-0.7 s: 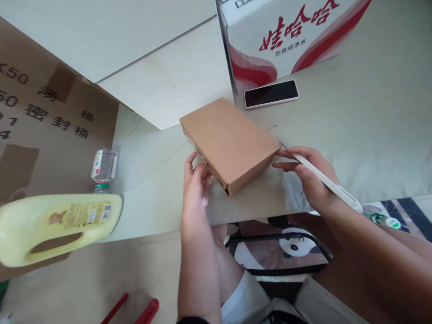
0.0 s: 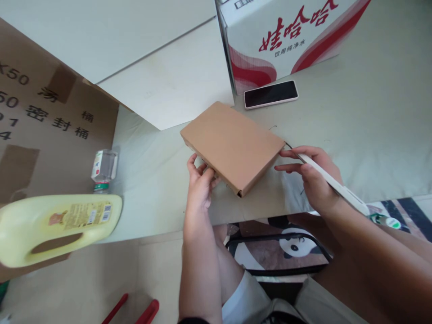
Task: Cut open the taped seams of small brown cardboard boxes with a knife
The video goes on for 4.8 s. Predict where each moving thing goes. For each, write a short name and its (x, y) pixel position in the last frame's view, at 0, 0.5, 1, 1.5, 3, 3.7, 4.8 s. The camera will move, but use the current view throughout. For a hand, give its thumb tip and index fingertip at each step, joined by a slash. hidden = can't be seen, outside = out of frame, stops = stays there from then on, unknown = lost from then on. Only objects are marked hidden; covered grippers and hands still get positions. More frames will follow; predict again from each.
white utility knife: (329, 179) (338, 181) (345, 204) (334, 203) (330, 201) (323, 202) (327, 203)
right hand: (300, 163)/(290, 153) (315, 169)/(309, 151) (308, 187)/(290, 184) (296, 187)/(285, 184) (290, 188)/(287, 186) (284, 188)/(284, 184) (285, 188)/(285, 189)

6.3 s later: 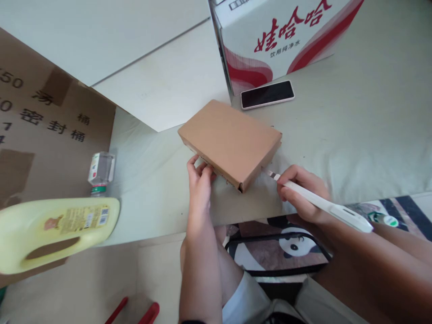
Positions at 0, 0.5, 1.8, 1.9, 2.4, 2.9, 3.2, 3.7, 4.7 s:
white utility knife: (319, 201) (314, 202) (313, 203) (312, 203) (310, 202) (311, 200) (312, 201) (315, 201) (301, 185)
left hand: (212, 167)/(200, 157) (212, 166)/(200, 157) (211, 166)/(201, 157) (212, 166)/(201, 157) (214, 165)/(203, 157) (213, 170)/(194, 159) (213, 170)/(192, 158) (210, 170)/(188, 158) (210, 171)/(192, 156)
right hand: (280, 188)/(281, 188) (277, 189)/(278, 188) (276, 190)/(278, 188) (276, 190)/(278, 188) (276, 190)/(279, 187) (277, 188)/(280, 187) (276, 188)/(278, 188) (277, 187)/(279, 188) (275, 173)/(278, 166)

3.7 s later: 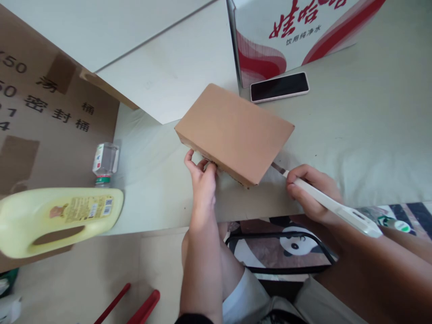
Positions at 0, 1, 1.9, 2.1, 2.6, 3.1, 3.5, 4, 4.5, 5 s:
white utility knife: (328, 202) (312, 184) (305, 183) (308, 181) (343, 201) (331, 212) (335, 209) (335, 206) (346, 200) (336, 193)
left hand: (215, 164)/(193, 151) (216, 166)/(197, 149) (221, 151)/(200, 150) (222, 153)/(199, 150) (222, 156)/(207, 157) (223, 164)/(221, 168) (222, 164)/(220, 169) (221, 163)/(218, 169) (216, 163)/(211, 171) (217, 163)/(211, 170)
right hand: (286, 185)/(288, 186) (284, 170)/(287, 163) (279, 173)/(283, 165) (281, 171)/(285, 163) (303, 185)/(292, 178) (293, 197)/(285, 187) (296, 193)/(287, 186) (296, 188)/(287, 183) (306, 179)/(299, 175) (301, 177)/(298, 171)

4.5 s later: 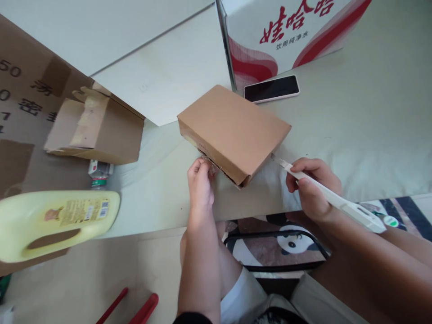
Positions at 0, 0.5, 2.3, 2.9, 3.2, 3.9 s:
small brown cardboard box: (233, 134) (232, 135) (239, 140) (263, 149) (276, 152) (268, 153)
white utility knife: (331, 195) (323, 190) (333, 173) (379, 177) (353, 187) (339, 183)
right hand: (295, 177)/(289, 173) (291, 175)/(288, 170) (305, 161)/(320, 148) (336, 169)/(346, 150) (310, 176)/(319, 162) (298, 174)/(309, 158)

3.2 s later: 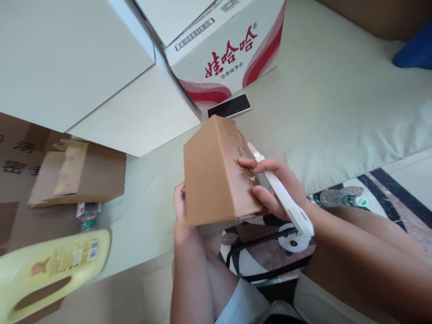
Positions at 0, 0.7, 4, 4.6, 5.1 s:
small brown cardboard box: (221, 173) (225, 170) (250, 184) (258, 199) (257, 195)
white utility knife: (280, 191) (277, 187) (316, 175) (346, 224) (355, 250)
right hand: (251, 187)/(254, 174) (249, 185)/(250, 171) (282, 171)/(278, 157) (303, 213)/(289, 207) (296, 224)/(301, 229)

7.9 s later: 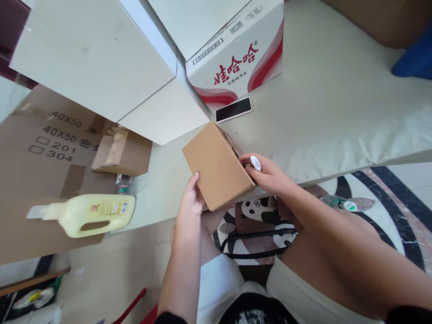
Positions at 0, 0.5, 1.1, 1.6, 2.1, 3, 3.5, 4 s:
small brown cardboard box: (219, 167) (221, 167) (172, 143) (203, 163) (207, 158) (186, 151) (217, 165) (218, 161)
white utility knife: (255, 163) (264, 154) (277, 154) (278, 157) (274, 170) (302, 149) (264, 167) (268, 158)
left hand: (200, 171)/(206, 169) (198, 170)/(203, 172) (184, 175)/(162, 168) (208, 187)/(213, 173) (213, 181)/(219, 176) (156, 172)/(151, 165) (180, 181)/(190, 178) (195, 178)/(197, 183)
right hand: (246, 170)/(237, 165) (251, 160)/(247, 154) (261, 148)/(259, 154) (278, 147)/(267, 155) (261, 171)/(260, 174) (278, 146)/(279, 143) (250, 180)/(243, 170) (253, 163)/(266, 168)

